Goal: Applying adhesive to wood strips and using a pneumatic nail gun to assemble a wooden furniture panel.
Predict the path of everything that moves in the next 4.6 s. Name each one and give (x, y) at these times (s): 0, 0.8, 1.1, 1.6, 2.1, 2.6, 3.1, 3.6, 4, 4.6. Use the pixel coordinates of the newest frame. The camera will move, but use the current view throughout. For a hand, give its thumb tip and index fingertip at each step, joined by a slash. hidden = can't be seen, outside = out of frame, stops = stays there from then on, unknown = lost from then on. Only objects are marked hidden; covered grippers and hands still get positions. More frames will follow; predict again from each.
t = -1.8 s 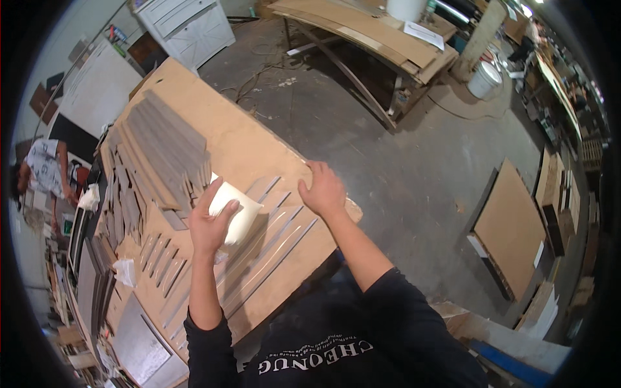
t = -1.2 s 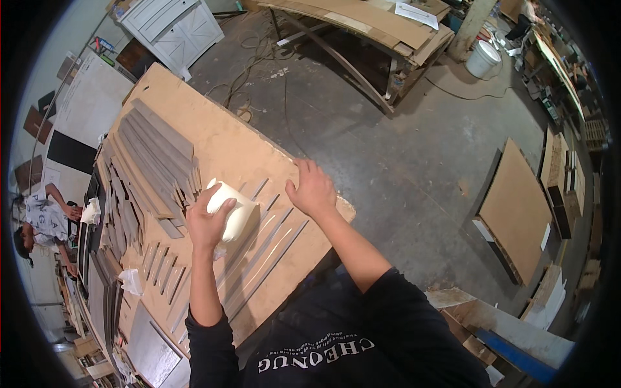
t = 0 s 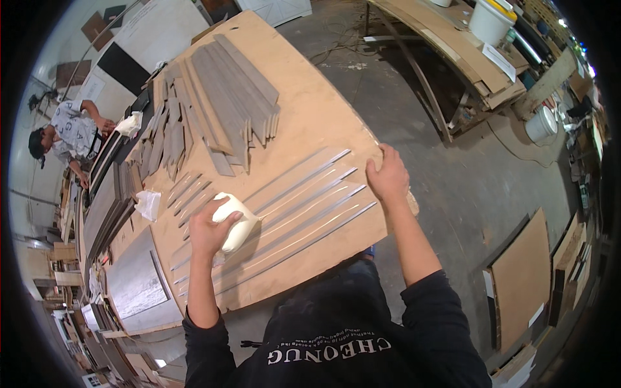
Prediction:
white glue bag: (235, 223) (179, 262) (169, 270) (160, 280) (165, 267) (281, 151) (310, 142) (292, 154) (262, 179) (214, 215)
left hand: (240, 215)/(226, 201) (180, 255)/(169, 246) (167, 262)/(158, 254) (159, 270)/(149, 263) (162, 259)/(149, 246) (286, 146)/(274, 123) (320, 137)/(310, 118) (303, 148)/(292, 131) (271, 173)/(260, 156) (221, 210)/(210, 196)

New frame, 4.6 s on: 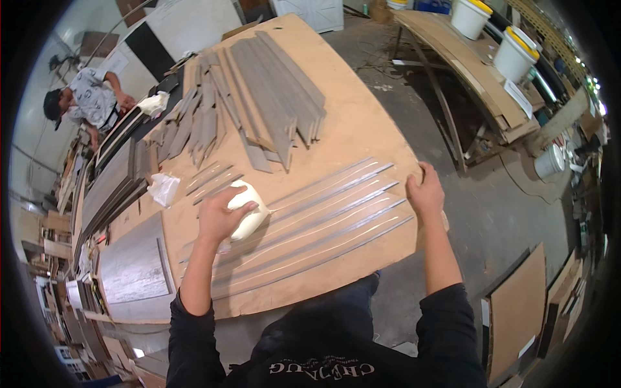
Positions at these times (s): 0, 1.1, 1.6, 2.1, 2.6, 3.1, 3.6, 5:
white glue bag: (246, 210) (169, 255) (168, 252) (217, 217) (311, 172) (292, 181) (282, 203) (225, 247)
left hand: (255, 205)/(244, 188) (173, 243)/(163, 237) (172, 241)/(162, 234) (225, 213)/(213, 196) (321, 172)/(312, 148) (298, 178)/(287, 151) (285, 202)/(274, 172) (232, 242)/(216, 227)

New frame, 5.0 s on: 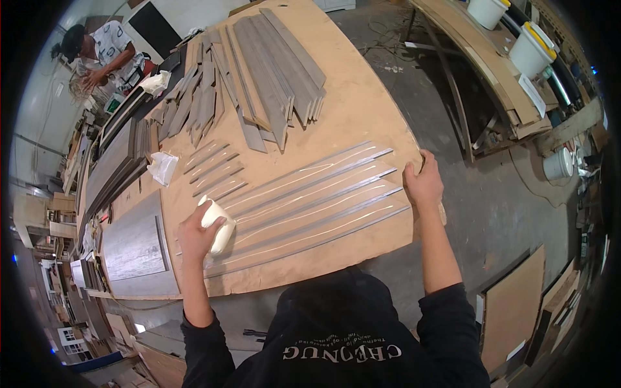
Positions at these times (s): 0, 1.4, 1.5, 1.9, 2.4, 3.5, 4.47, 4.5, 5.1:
white glue bag: (217, 227) (264, 254) (260, 256) (237, 268) (195, 293) (150, 227) (155, 168) stops
left hand: (224, 222)/(209, 207) (273, 257)/(258, 234) (268, 259)/(253, 236) (245, 270)/(227, 250) (174, 291)/(179, 272) (163, 244)/(146, 224) (158, 201)/(155, 188) (157, 205)/(156, 192) (204, 289)/(198, 282)
right hand: (410, 164)/(424, 151) (408, 164)/(421, 151) (408, 164)/(422, 151) (417, 165)/(429, 150) (213, 317)/(209, 277) (153, 233)/(161, 213) (136, 213)/(157, 173) (115, 228)/(128, 177) (227, 263)/(232, 250)

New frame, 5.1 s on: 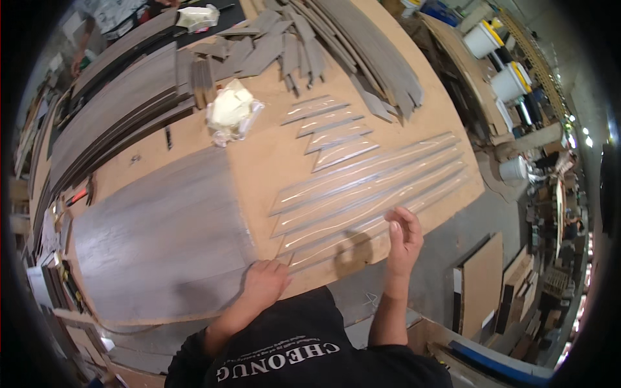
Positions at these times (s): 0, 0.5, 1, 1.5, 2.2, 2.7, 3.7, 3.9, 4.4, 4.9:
long mitered wood strip: (380, 219) (380, 233) (386, 144) (172, 268) (191, 265) (189, 267) (181, 267) (179, 269) (171, 275) (197, 271)
left hand: (290, 280)/(283, 272) (273, 303)/(263, 299) (178, 314)/(174, 299) (148, 293)/(139, 268) (150, 290)/(145, 267) (152, 292)/(149, 269) (170, 290)/(163, 270) (172, 286)/(164, 265) (97, 283)/(94, 279) (93, 261)/(87, 257)
right hand: (393, 224)/(399, 208) (366, 256)/(348, 232) (228, 278)/(250, 241) (195, 291)/(177, 266) (261, 262)/(262, 257) (255, 266)/(254, 262) (270, 263)/(271, 263) (276, 257)/(278, 256) (271, 251)/(274, 248) (288, 238)/(301, 230)

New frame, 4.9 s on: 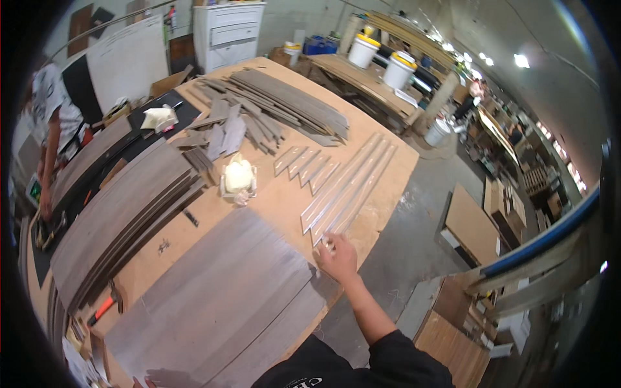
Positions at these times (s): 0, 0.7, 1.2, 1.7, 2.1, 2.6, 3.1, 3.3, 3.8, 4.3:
short mitered wood strip: (286, 158) (286, 162) (267, 208) (284, 322) (277, 316) (290, 255) stops
left hand: (146, 378)/(136, 377) (161, 345)/(147, 336) (186, 320)/(173, 308) (246, 318)/(264, 305) (253, 313)/(275, 298) (269, 245)/(281, 242) (270, 261)/(287, 250) (271, 263)/(288, 251) (279, 317)/(269, 285) (280, 314)/(273, 288)
right hand: (321, 246)/(326, 236) (283, 171)/(277, 162) (274, 224)/(278, 190) (289, 290)/(255, 285) (281, 286)/(266, 284) (314, 277)/(316, 268) (310, 278)/(313, 270) (310, 276)/(311, 270) (312, 275)/(312, 271) (315, 272)/(315, 271)

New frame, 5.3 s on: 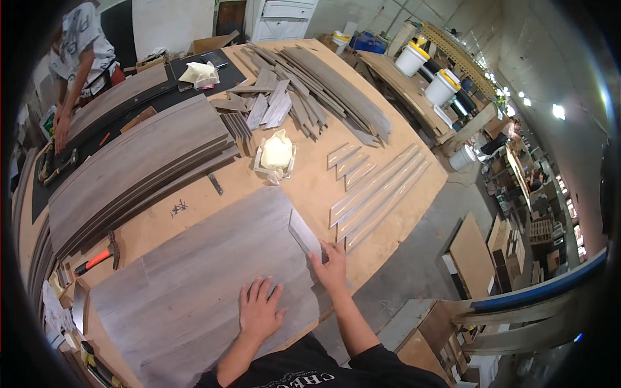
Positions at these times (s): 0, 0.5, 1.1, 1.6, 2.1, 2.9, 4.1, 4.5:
long mitered wood strip: (391, 205) (391, 205) (398, 206) (437, 189) (334, 122) (205, 264) (205, 266) (211, 258)
left hand: (285, 311)/(281, 287) (263, 306)/(253, 283) (246, 306)/(240, 284) (260, 285)/(253, 259) (293, 224)/(282, 168) (169, 309)/(162, 283) (202, 287)/(202, 259) (231, 269)/(230, 241)
right hand: (311, 254)/(320, 242) (341, 251)/(369, 233) (357, 233)/(388, 229) (374, 254)/(378, 234) (228, 309)/(227, 270) (302, 248)/(315, 232) stops

